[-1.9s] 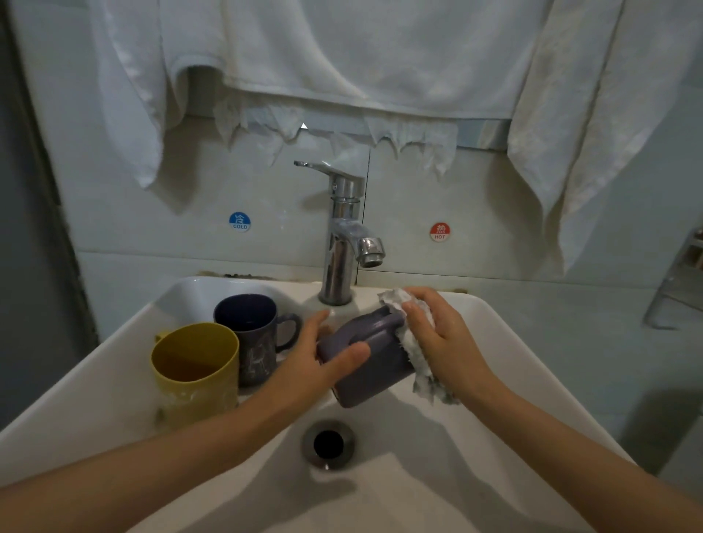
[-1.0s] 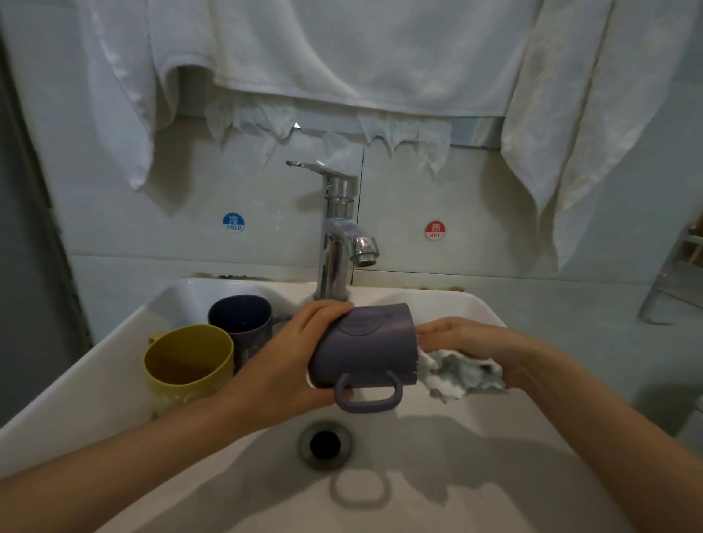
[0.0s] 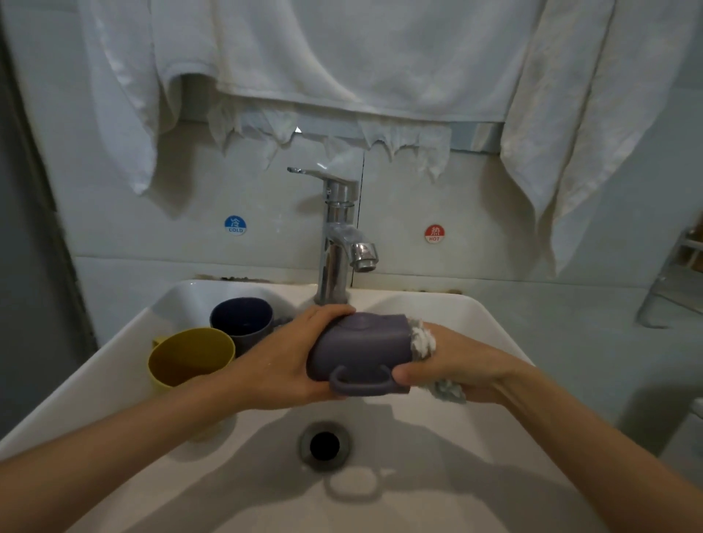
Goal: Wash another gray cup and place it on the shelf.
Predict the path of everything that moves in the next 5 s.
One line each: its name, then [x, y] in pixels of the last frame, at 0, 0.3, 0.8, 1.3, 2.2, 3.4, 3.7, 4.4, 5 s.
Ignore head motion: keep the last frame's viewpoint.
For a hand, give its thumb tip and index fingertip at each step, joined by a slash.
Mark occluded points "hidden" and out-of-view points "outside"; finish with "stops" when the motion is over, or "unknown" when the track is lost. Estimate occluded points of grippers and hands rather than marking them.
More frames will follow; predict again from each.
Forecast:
plain gray mug: [362, 352] [344, 388] [347, 376] [348, 367] [341, 373] [342, 376] [334, 382] [336, 377] [333, 372]
gray and white striped cloth: [425, 346] [404, 370] [415, 370] [413, 343] [405, 356] [417, 413] [396, 361] [395, 357] [395, 363]
left hand: [358, 388]/[362, 310] [339, 372]/[338, 348] [335, 342]/[335, 342] [344, 348]/[329, 323] [324, 328]/[323, 331] [308, 321]/[317, 332] [314, 335]/[327, 363] [313, 325]/[322, 340] [321, 321]/[329, 342]
right hand: [388, 392]/[377, 340] [358, 408]/[341, 368] [360, 414]/[351, 360] [351, 375]/[349, 344] [344, 366]/[346, 350] [358, 336]/[346, 351] [335, 362]/[331, 364] [333, 387]/[336, 354] [331, 411]/[330, 355]

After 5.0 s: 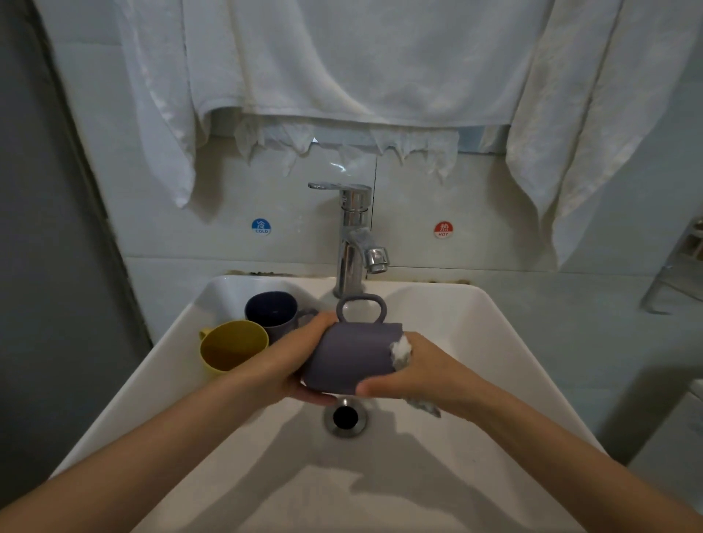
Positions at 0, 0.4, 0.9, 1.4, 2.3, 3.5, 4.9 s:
plain gray mug: [351, 358] [364, 367] [360, 371] [343, 355] [384, 354] [373, 396] [650, 282]
gray and white striped cloth: [402, 354] [424, 398] [423, 409] [464, 374] [507, 352] [513, 351] [513, 351]
left hand: [340, 314]/[347, 331] [355, 321]/[353, 319] [348, 326]/[345, 322] [321, 324]/[326, 342] [357, 326]/[369, 333] [361, 340]/[358, 320] [659, 287]/[631, 230]
right hand: [350, 390]/[348, 345] [360, 367]/[355, 347] [361, 357]/[358, 347] [443, 338]/[451, 334] [513, 304]/[518, 315] [399, 422]/[366, 350] [668, 323]/[662, 263]

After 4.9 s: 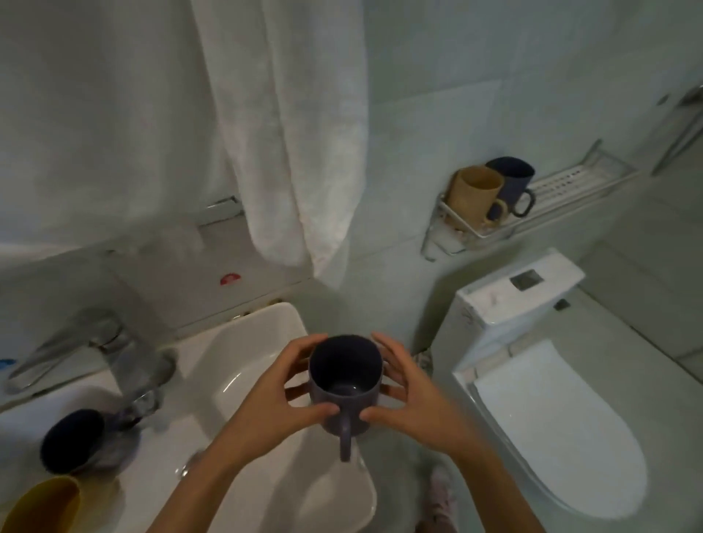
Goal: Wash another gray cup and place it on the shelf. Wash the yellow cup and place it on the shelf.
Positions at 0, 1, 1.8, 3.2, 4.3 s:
plain gray mug: [346, 385] [583, 153] [537, 172] hidden hidden
left hand: [342, 405]/[333, 339] [590, 160]/[572, 131] [541, 173]/[522, 170] [321, 479]/[334, 459] outside
right hand: [356, 415]/[367, 337] [594, 168]/[585, 130] [542, 185]/[533, 157] [414, 392]/[394, 376] [107, 510]/[75, 499]

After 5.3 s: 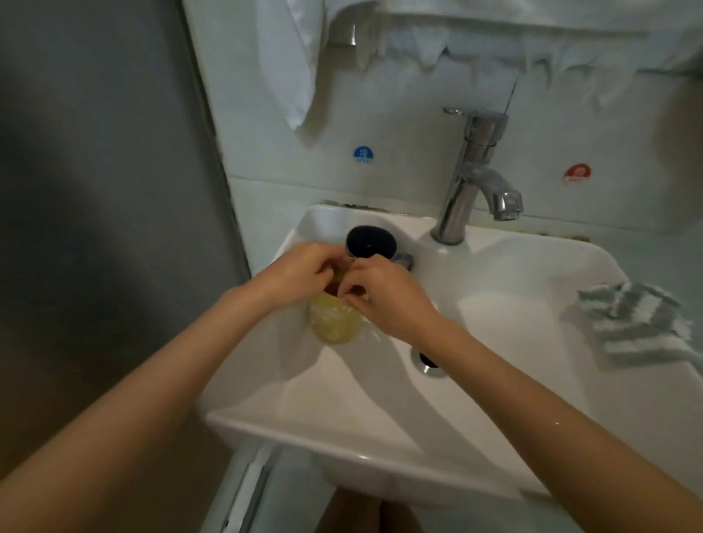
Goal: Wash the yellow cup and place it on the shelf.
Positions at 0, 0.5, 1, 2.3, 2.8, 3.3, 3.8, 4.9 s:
yellow mug: [335, 311] [423, 347] [466, 305] [478, 308] [477, 314] [472, 319] [474, 325] [490, 311]
left hand: [328, 268]/[354, 268] [376, 309]/[396, 302] [454, 273]/[459, 269] [454, 269]/[469, 280] [455, 275]/[470, 284] [464, 300]/[464, 289] [469, 315]/[476, 299] [504, 346]/[514, 316]
right hand: [343, 292]/[339, 296] [446, 300]/[442, 305] [464, 263]/[464, 263] [460, 108]/[446, 107] [515, 115]/[490, 130] [499, 282]/[473, 279] [499, 303]/[470, 286] [471, 290]/[503, 269]

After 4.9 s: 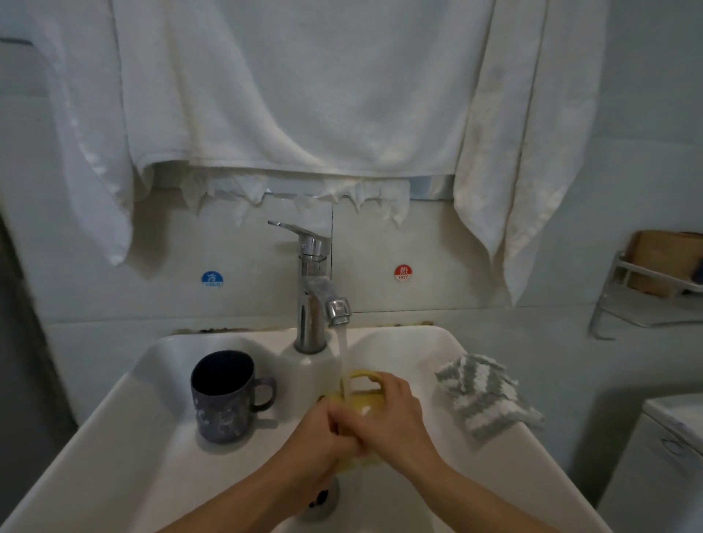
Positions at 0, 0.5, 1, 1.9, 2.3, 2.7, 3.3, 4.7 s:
yellow mug: [359, 418] [344, 424] [346, 420] [342, 419] [337, 419] [333, 430] [336, 427] [331, 419]
left hand: [371, 458]/[376, 419] [352, 412]/[362, 392] [345, 392]/[346, 385] [336, 379]/[350, 384] [358, 450]/[367, 392] [355, 457]/[370, 409] [353, 454]/[369, 416] [356, 430]/[364, 395]
right hand: [331, 401]/[364, 368] [355, 386]/[346, 367] [361, 387]/[348, 361] [366, 367]/[348, 376] [375, 378]/[365, 356] [351, 434]/[342, 381] [363, 460]/[321, 392] [348, 383]/[338, 379]

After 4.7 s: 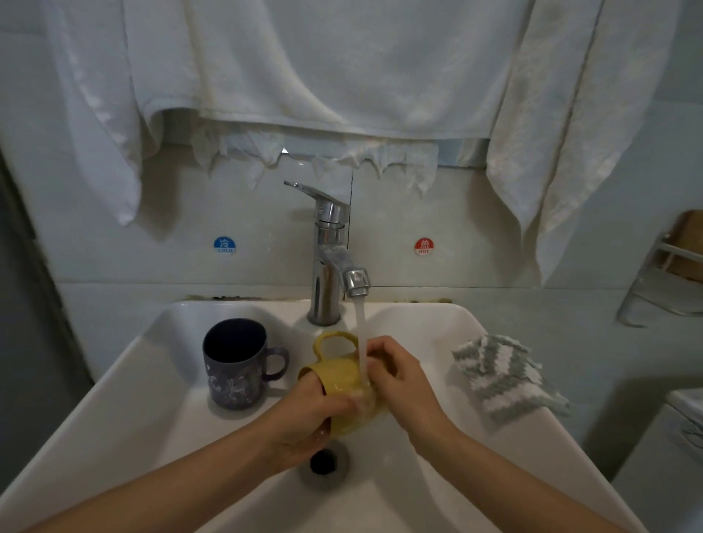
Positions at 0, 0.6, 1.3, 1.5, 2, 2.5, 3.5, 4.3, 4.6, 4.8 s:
yellow mug: [345, 393] [347, 394] [344, 395] [352, 386] [349, 391] [351, 393] [361, 381] [357, 377] [366, 372] [363, 377]
left hand: [371, 405]/[380, 371] [371, 412]/[374, 370] [372, 425]/[385, 377] [375, 407]/[374, 361] [355, 367]/[363, 361] [354, 361]/[364, 361] [370, 409]/[368, 361] [380, 399]/[378, 366] [396, 395]/[396, 355] [393, 399]/[393, 355]
right hand: [363, 358]/[353, 353] [356, 366]/[363, 339] [339, 372]/[355, 340] [377, 346]/[375, 322] [350, 374]/[363, 331] [352, 375]/[361, 343] [375, 360]/[377, 333] [367, 368]/[376, 327] [380, 366]/[390, 324] [380, 364]/[384, 327]

